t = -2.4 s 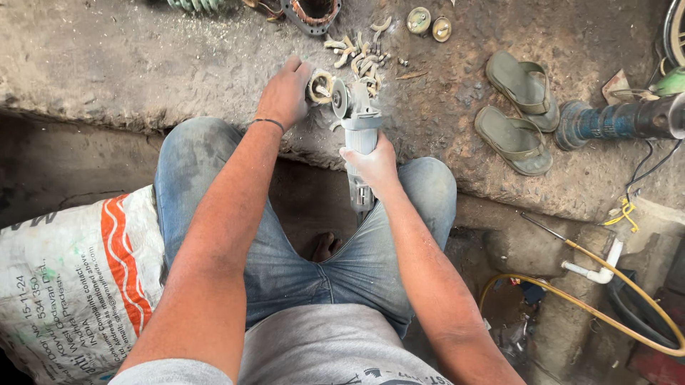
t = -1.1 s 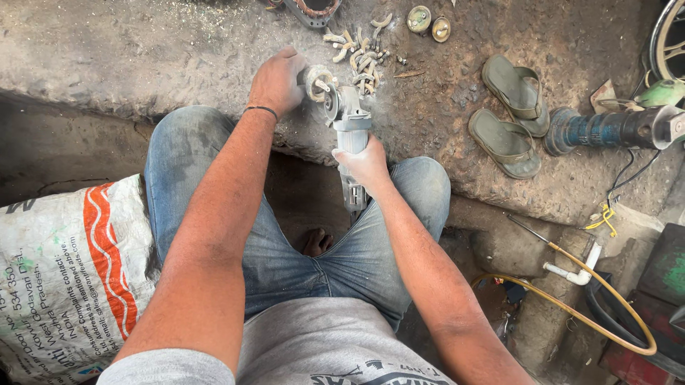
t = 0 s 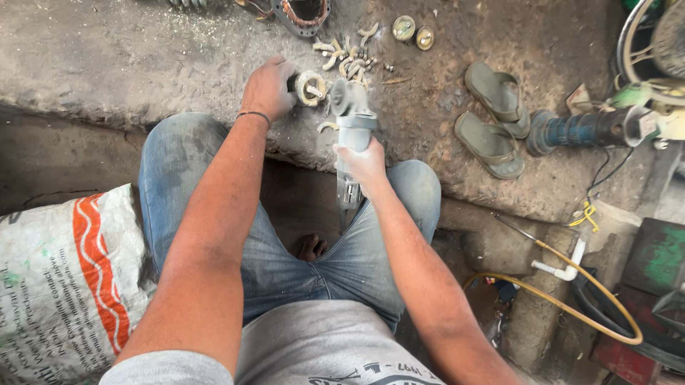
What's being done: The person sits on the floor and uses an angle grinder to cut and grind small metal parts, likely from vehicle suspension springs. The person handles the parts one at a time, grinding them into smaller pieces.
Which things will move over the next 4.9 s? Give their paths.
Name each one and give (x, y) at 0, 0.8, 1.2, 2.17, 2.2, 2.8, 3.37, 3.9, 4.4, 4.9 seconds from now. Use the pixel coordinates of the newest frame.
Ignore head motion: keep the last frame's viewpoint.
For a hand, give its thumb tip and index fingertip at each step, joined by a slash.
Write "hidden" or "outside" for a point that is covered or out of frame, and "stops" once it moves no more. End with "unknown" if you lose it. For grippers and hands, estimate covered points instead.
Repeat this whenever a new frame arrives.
grey angle grinder: (353, 139) (354, 137) (347, 138) (345, 134) (348, 134) (353, 130) (351, 129) (354, 129) (369, 115) (376, 109)
beige crusted metal coil: (308, 88) (311, 84) (309, 83) (308, 83) (309, 82) (310, 82) (302, 80) (317, 51) stops
left hand: (293, 94)/(293, 76) (301, 104)/(306, 64) (295, 97)/(298, 79) (305, 102)/(297, 79) (306, 103)/(296, 79) (307, 101)/(302, 70) (304, 99)/(291, 68) (311, 96)/(293, 65) (319, 156)/(346, 118) (331, 176)/(342, 118)
right hand: (339, 148)/(348, 138) (336, 143)/(344, 136) (330, 145)/(336, 136) (333, 143)/(340, 132) (335, 141)/(342, 132) (337, 137)/(346, 128) (335, 135)/(344, 129) (337, 135)/(347, 128) (356, 110)/(360, 106) (360, 107)/(361, 105)

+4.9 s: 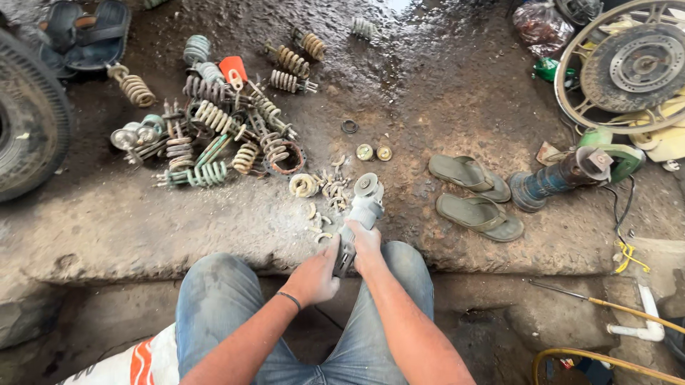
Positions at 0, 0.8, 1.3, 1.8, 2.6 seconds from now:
grey angle grinder: (359, 219) (216, 249) (215, 238) stops
left hand: (333, 279)/(332, 232) (248, 242)/(234, 262) (249, 249)/(208, 252) (292, 234)/(282, 217) (286, 250)/(271, 232)
right hand: (348, 221)/(351, 219) (326, 232)/(323, 225) (415, 230)/(416, 223) (392, 246)/(399, 231) (388, 264)/(393, 242)

